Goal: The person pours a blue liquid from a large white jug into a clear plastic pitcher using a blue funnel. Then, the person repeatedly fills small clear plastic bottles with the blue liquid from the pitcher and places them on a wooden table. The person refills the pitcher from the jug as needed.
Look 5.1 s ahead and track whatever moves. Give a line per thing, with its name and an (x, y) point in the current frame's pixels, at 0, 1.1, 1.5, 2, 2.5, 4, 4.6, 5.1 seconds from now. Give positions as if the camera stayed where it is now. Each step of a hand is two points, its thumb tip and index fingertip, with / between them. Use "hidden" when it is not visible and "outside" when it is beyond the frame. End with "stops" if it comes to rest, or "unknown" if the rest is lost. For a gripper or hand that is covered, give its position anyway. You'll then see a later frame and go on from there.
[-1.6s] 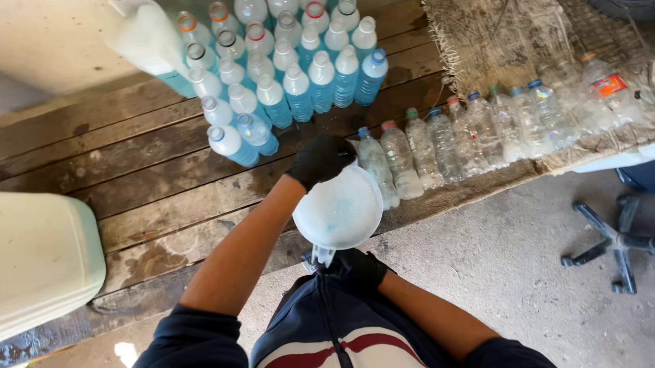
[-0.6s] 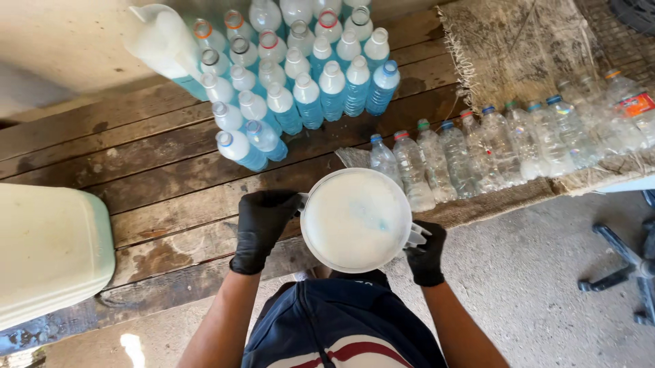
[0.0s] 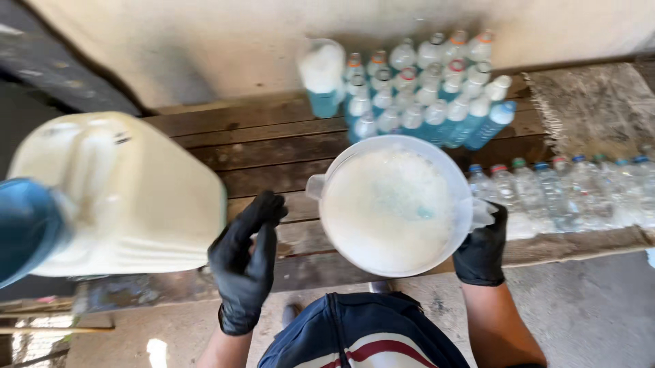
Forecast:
large translucent plastic pitcher: (394, 206) (210, 186) (228, 174) (158, 184) (152, 182) (118, 186) (112, 187) (110, 185)
left hand: (266, 223)/(268, 196) outside outside outside outside outside stops
right hand: (466, 222)/(480, 210) (266, 188)/(279, 176) (290, 173)/(302, 145) (200, 176)/(195, 155) (182, 170)/(187, 141) (138, 185)/(142, 146) (125, 182)/(131, 148) (125, 181)/(130, 148)

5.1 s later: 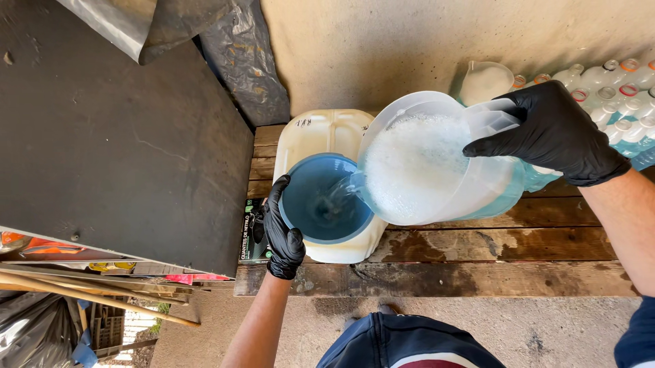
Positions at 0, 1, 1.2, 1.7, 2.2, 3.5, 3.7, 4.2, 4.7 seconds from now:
large translucent plastic pitcher: (438, 159) (434, 152) (432, 151) (432, 144) (434, 136) (434, 123) (433, 121) (430, 120) (428, 123)
right hand: (470, 155)/(474, 127) (469, 157)/(481, 119) (468, 156)/(482, 120) (467, 154)/(491, 106) (465, 148)/(497, 105) (460, 137)/(549, 110) (463, 133)/(542, 115) (457, 138)/(519, 110) (452, 143)/(535, 117)

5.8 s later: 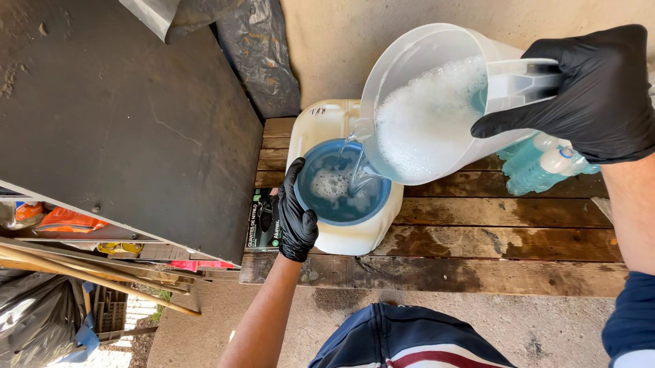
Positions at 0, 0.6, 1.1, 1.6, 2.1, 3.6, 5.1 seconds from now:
right hand: (467, 132)/(535, 92) (461, 137)/(528, 99) (460, 146)/(528, 105) (459, 146)/(527, 105) (459, 143)/(534, 106) (456, 154)/(523, 104) (429, 149)/(496, 111)

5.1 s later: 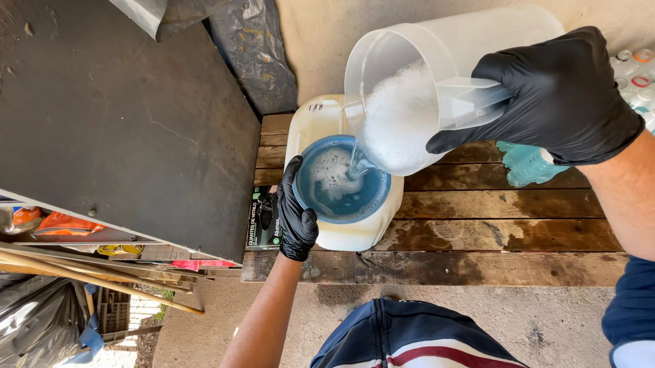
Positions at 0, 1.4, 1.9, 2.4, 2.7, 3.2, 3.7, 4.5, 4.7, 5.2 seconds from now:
large translucent plastic pitcher: (438, 87) (439, 79) (443, 91) (493, 147) (530, 208) (556, 240) (580, 253) (593, 196) (624, 154) (529, 39)
left hand: (308, 211)/(296, 162) (309, 208)/(296, 161) (310, 209)/(296, 160) (304, 212)/(286, 159) (281, 228)/(257, 204) (568, 344)/(556, 313) (612, 302)/(596, 311) (555, 185)/(553, 202) (587, 160)/(581, 179) (536, 80)/(520, 81)
right hand: (431, 143)/(499, 102) (409, 144)/(450, 81) (424, 154)/(495, 125) (547, 171)/(563, 152) (587, 217)/(604, 230) (602, 281)/(606, 267) (563, 310)/(571, 291) outside outside outside

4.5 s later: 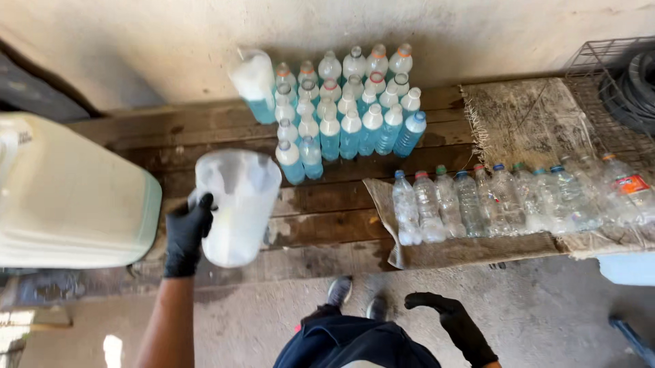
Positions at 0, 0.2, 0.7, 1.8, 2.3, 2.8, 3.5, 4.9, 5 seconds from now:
large translucent plastic pitcher: (237, 204) (227, 167) (173, 45) (177, 30) (163, 113) (331, 223) (365, 226) stops
small clear plastic bottle with blue neck ring: (311, 157) (311, 157) (311, 157) (311, 157) (311, 157) (311, 157) (311, 157) (339, 161) (353, 151)
left hand: (209, 196)/(214, 212) (208, 173)/(204, 192) (225, 84)/(206, 86) (222, 60)/(207, 67) (153, 146)/(149, 148) (296, 252)/(299, 249) (299, 236)/(313, 232) (310, 178)/(290, 161) (308, 181)/(287, 162)
right hand: (441, 316)/(409, 305) (460, 315)/(429, 311) (473, 296)/(444, 287) unknown

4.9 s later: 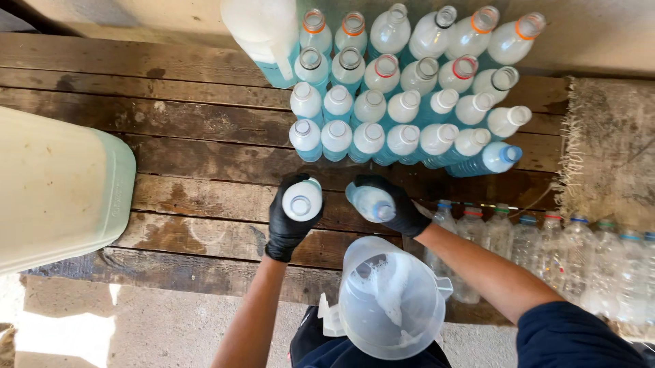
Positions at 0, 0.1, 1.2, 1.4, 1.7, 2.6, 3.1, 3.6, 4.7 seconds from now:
small plastic bottle of blue liquid with thick white foam: (302, 200) (296, 210) (301, 304) (311, 292) (317, 276) (318, 226) (316, 228) (317, 233) (341, 268)
small clear plastic bottle with blue neck ring: (370, 202) (397, 211) (492, 345) (461, 331) (427, 314) (422, 289) (415, 284) (421, 285) (447, 335)
left hand: (325, 202)/(301, 175) (321, 215)/(296, 183) (317, 277)/(341, 280) (343, 281)/(351, 286) (339, 259)/(340, 281) (353, 238)/(378, 219) (350, 241)/(376, 220) (350, 240)/(377, 225) (366, 273)/(373, 257)
right hand: (362, 204)/(360, 182) (395, 195)/(383, 192) (539, 335)/(491, 298) (467, 292)/(469, 301) (406, 275)/(424, 281) (405, 252)/(423, 252) (405, 250)/(418, 257) (416, 255)/(426, 261) (430, 297)/(445, 296)

